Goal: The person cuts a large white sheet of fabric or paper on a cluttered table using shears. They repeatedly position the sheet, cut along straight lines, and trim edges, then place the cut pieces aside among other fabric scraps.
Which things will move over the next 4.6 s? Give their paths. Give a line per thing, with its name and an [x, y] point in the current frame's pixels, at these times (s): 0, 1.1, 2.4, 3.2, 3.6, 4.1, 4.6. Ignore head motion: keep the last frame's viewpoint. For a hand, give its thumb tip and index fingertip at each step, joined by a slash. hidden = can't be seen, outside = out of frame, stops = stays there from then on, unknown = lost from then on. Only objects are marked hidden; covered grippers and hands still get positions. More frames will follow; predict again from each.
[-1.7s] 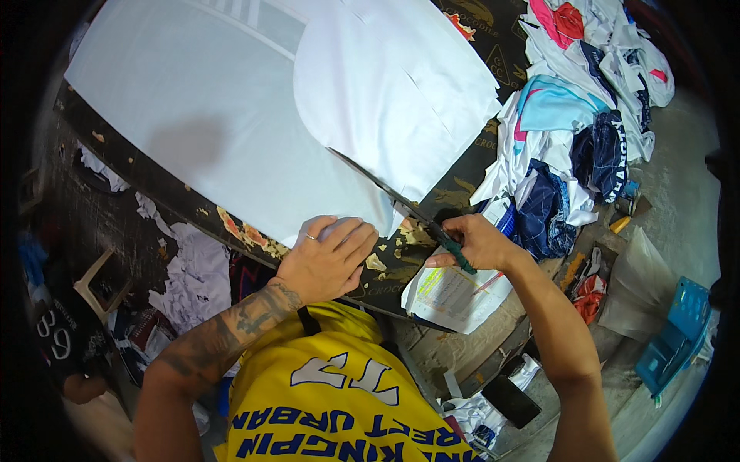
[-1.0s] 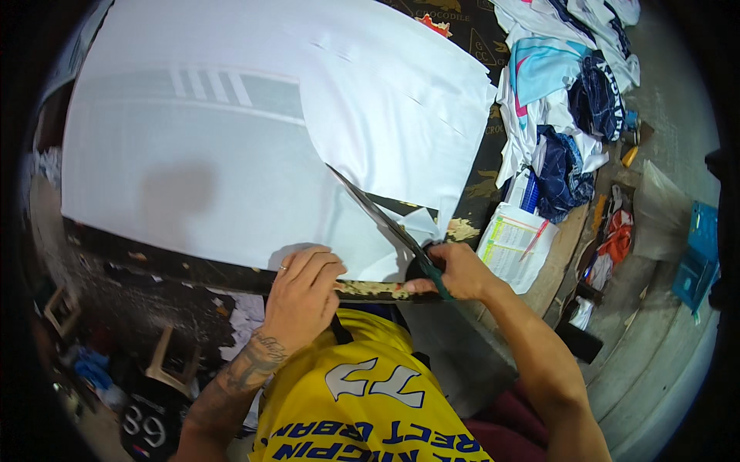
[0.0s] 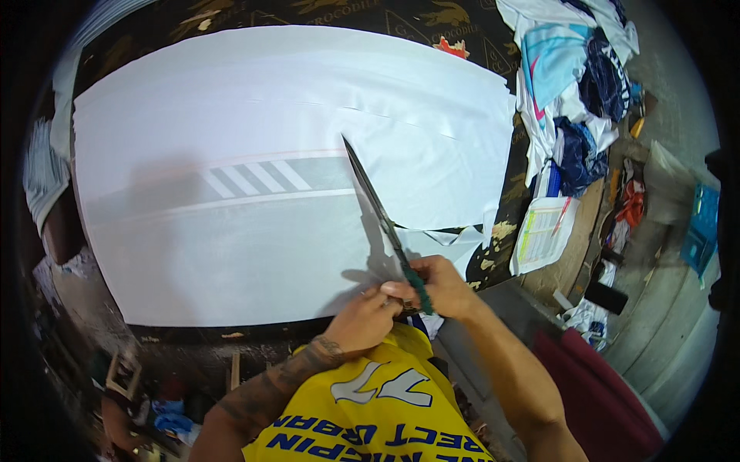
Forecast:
large green-handled shears: [390, 229] [340, 141] [223, 150] [132, 166] [424, 200] [415, 349] [408, 324]
white fabric offcut: [335, 98] [335, 98] [335, 98] [335, 98] [274, 76] [534, 353] hidden
left hand: [388, 309]/[395, 296] [365, 231]/[358, 195] [379, 233]/[370, 201] [377, 224]/[373, 194] [203, 121]/[151, 115] [485, 352]/[505, 329] [470, 209]/[479, 196]
right hand: [388, 289]/[409, 290] [393, 187]/[426, 154] [254, 198]/[292, 149] [155, 199]/[177, 151] [402, 254]/[427, 267] [399, 356]/[405, 366] [378, 350]/[372, 360]

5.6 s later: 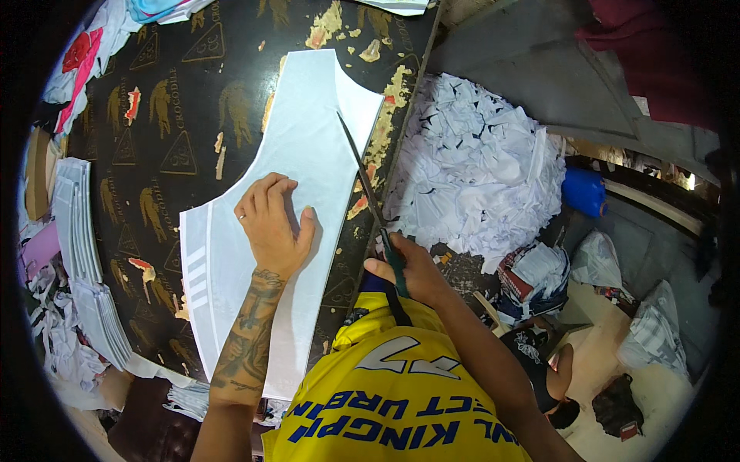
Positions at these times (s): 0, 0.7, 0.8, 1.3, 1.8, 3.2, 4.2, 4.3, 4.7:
large green-handled shears: [372, 202] [353, 183] [352, 173] [347, 142] outside outside stops
white jersey panel with faint grey stripes: [283, 237] [283, 237] [283, 237] [283, 237] [289, 240] [276, 269] [70, 227] [55, 217] [77, 220]
left hand: [308, 209]/[291, 186] [310, 221]/[290, 192] [309, 220]/[291, 192] [310, 220]/[294, 193] [383, 119]/[370, 108] [374, 289]/[362, 306] [80, 317]/[80, 322] [63, 297]/[64, 304] [151, 257]/[137, 273]
right hand: [364, 265]/[380, 258] [334, 254]/[359, 267] [328, 241]/[355, 253] [330, 208]/[352, 220] [417, 2]/outside [256, 222]/[268, 206] [36, 206]/[30, 198] unknown

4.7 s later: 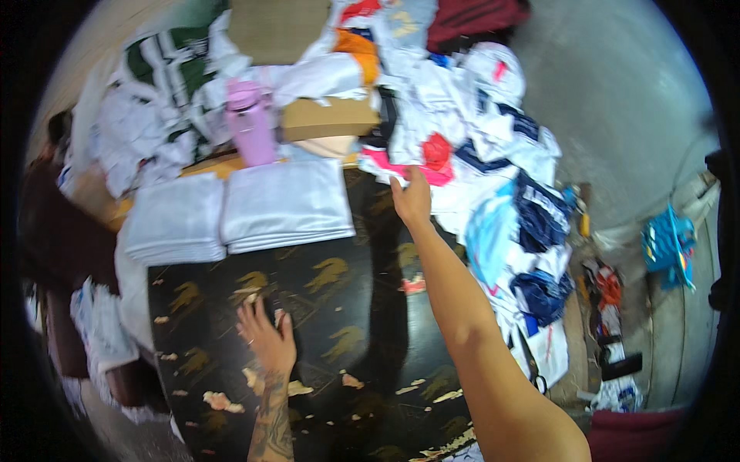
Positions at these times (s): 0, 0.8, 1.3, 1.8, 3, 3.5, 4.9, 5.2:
large green-handled shears: [531, 364] [531, 364] [531, 364] [531, 364] [531, 364] [528, 357] [388, 454] [360, 441]
navy jersey back panel printed ZYDANE 21: hidden [377, 291] outside outside outside [264, 450] stops
navy jersey front panel printed PHANTOM: hidden [354, 312] outside outside [335, 393] [377, 346] stops
left hand: [280, 317]/[255, 298] [276, 315]/[252, 296] outside unknown
right hand: [394, 178]/[407, 170] [398, 340]/[401, 345] outside outside [382, 438]/[381, 409] [516, 385]/[538, 365] outside outside/[390, 459]

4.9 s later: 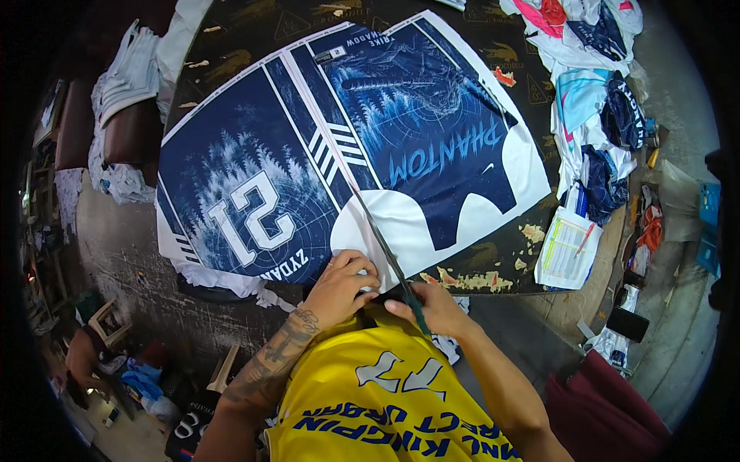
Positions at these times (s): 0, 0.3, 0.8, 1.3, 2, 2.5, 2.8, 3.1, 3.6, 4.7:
large green-handled shears: [391, 260] [372, 221] [336, 147] [315, 102] [436, 184] [501, 239] [525, 261] stops
navy jersey back panel printed ZYDANE 21: [249, 191] [249, 191] [244, 166] [239, 155] [267, 188] [339, 179] [380, 165] [373, 176] [363, 166] [360, 148]
navy jersey front panel printed PHANTOM: [428, 139] [428, 139] [428, 139] [428, 139] [451, 201] [600, 158] [610, 145] stops
left hand: [370, 298]/[374, 287] [371, 302]/[373, 288] [365, 293]/[372, 285] [371, 272]/[374, 273] [439, 239]/[449, 221] [378, 160]/[360, 118] [223, 222]/[195, 219] [257, 272]/[249, 266] [230, 139]/[224, 146] [393, 139]/[392, 118]
right hand: [390, 308]/[405, 306] [365, 271]/[388, 270] [328, 201]/[368, 219] [304, 138]/[343, 160] [486, 263]/[509, 248] [607, 201]/[617, 188] [466, 288]/[467, 293] [477, 277]/[487, 273] [511, 161]/[516, 162] [488, 204]/[498, 205]

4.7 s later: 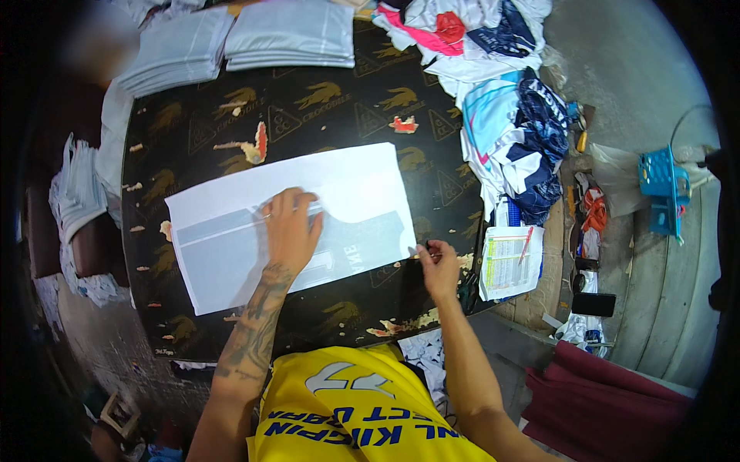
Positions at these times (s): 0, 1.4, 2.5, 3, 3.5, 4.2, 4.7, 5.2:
navy jersey back panel printed ZYDANE 21: [291, 229] [292, 254] [290, 244] stops
navy jersey front panel printed PHANTOM: [535, 144] [535, 144] [530, 133] [491, 319] [367, 375] [354, 379] [325, 348] [303, 275]
left hand: [314, 221]/[308, 203] [217, 273]/[210, 256] [299, 306]/[296, 300] [534, 327]/[511, 286] [344, 397]/[330, 374] [326, 423]/[304, 410] [208, 380]/[209, 370] [176, 230]/[174, 229]
right hand: [417, 247]/[428, 245] [403, 280]/[408, 277] [555, 129]/[553, 136] [536, 343]/[559, 305] [395, 415]/[404, 387] [423, 395]/[426, 383] [459, 336]/[457, 330] [412, 206]/[411, 206]

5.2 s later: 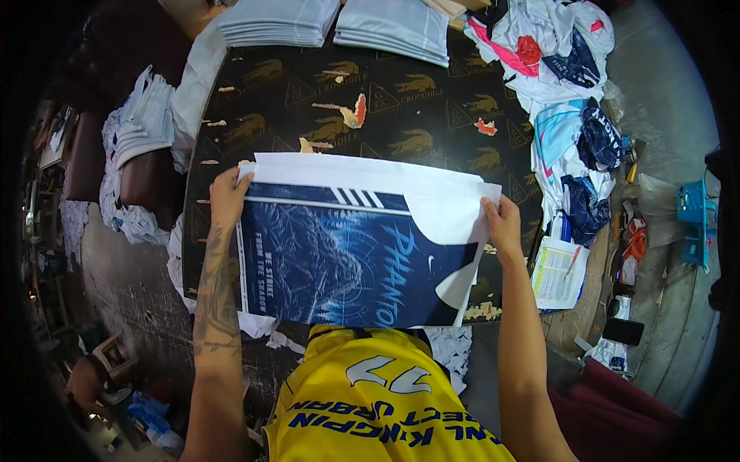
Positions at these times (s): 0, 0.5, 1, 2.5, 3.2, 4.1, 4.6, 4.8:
navy jersey front panel printed PHANTOM: [364, 248] [356, 247] [361, 258] [366, 230] [358, 224] stops
folded white satin fabric piece: [281, 16] [281, 16] [281, 16] [281, 16] [281, 16] [284, 7] [304, 85] [313, 120]
left hand: [251, 173]/[248, 174] [226, 299]/[242, 294] [242, 297]/[220, 280] [365, 240]/[363, 222] [280, 36]/[277, 18] [290, 32]/[283, 28] [332, 118]/[334, 111] [287, 135]/[267, 125]
right hand: [484, 199]/[482, 200] [451, 321]/[452, 320] [470, 317]/[481, 302] [461, 278]/[470, 274] [365, 121]/[372, 123] [335, 90]/[343, 93] [380, 81]/[356, 100] [360, 125]/[367, 122]

